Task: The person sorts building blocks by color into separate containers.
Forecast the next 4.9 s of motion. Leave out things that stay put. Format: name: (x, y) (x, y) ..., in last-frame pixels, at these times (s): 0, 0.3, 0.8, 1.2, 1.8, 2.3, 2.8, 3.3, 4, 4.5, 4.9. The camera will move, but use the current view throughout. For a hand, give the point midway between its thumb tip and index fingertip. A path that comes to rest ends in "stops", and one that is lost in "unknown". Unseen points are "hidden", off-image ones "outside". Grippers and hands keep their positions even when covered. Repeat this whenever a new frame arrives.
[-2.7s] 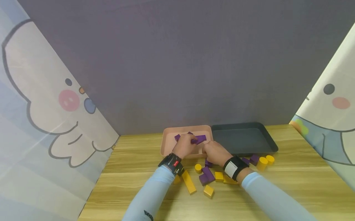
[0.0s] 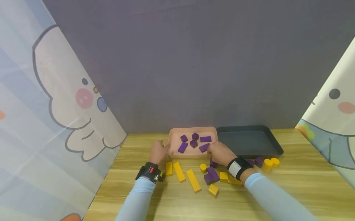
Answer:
purple cube: (250, 162) (250, 162) (250, 162) (250, 162) (250, 162) (247, 166) (244, 164) (244, 165) (236, 149) (217, 133) (207, 131)
right hand: (214, 160) (213, 160) (211, 160) (220, 143) (247, 162) (250, 170) (246, 168) (247, 170) (237, 153) (218, 136) (208, 133)

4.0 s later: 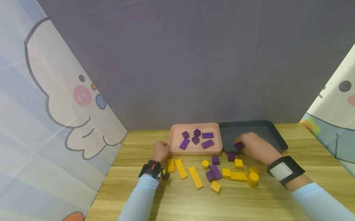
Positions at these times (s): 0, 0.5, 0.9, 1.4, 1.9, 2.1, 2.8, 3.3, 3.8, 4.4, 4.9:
purple cube: (239, 146) (220, 129) (209, 127) stops
purple cube: (263, 158) (263, 158) (263, 158) (263, 158) (263, 158) (263, 158) (263, 158) (263, 158) (260, 158) (258, 158) (252, 158)
right hand: (240, 150) (220, 132) (211, 130) (212, 131) (212, 131) (212, 131) (228, 125) (253, 142) (260, 159) (258, 160) (254, 162)

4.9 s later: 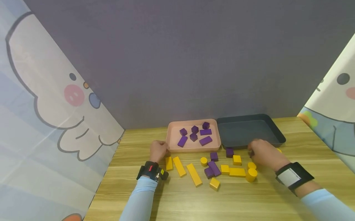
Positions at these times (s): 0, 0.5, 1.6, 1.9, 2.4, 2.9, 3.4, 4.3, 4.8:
purple cube: (251, 153) (250, 154) (212, 132) (201, 134) (195, 143) stops
right hand: (253, 158) (252, 161) (210, 138) (199, 139) (194, 149) (194, 148) (196, 146) (222, 150) (227, 160)

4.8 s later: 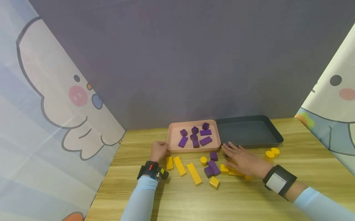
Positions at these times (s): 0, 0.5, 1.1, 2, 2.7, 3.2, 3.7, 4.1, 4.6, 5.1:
purple cube: (227, 152) (227, 152) (227, 154) (224, 151) (211, 133) (210, 135) (211, 136) stops
right hand: (225, 159) (225, 163) (227, 162) (224, 158) (211, 139) (213, 140) (213, 141) (214, 141) (214, 140) (214, 150)

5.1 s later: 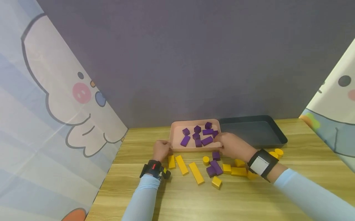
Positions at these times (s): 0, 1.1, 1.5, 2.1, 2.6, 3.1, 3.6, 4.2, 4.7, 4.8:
purple cube: (211, 172) (211, 172) (209, 173) (209, 175) (209, 172) (210, 158) (204, 145) (192, 139) (191, 142) (190, 142)
right hand: (216, 150) (209, 178) (208, 181) (209, 183) (208, 180) (208, 165) (201, 153) (190, 142) (188, 145) (188, 146)

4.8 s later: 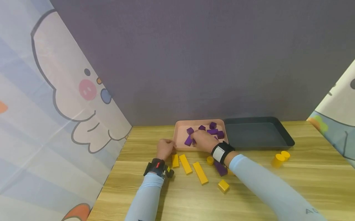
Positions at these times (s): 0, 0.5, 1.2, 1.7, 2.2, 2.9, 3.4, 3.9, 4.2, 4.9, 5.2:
purple cube: (221, 156) (221, 156) (221, 156) (221, 156) (221, 156) (220, 158) (220, 158) (221, 157) (218, 148) (210, 131) (207, 131)
right hand: (192, 145) (193, 146) (205, 143) (217, 153) (222, 160) (219, 166) (221, 166) (220, 163) (217, 156) (211, 134) (207, 135)

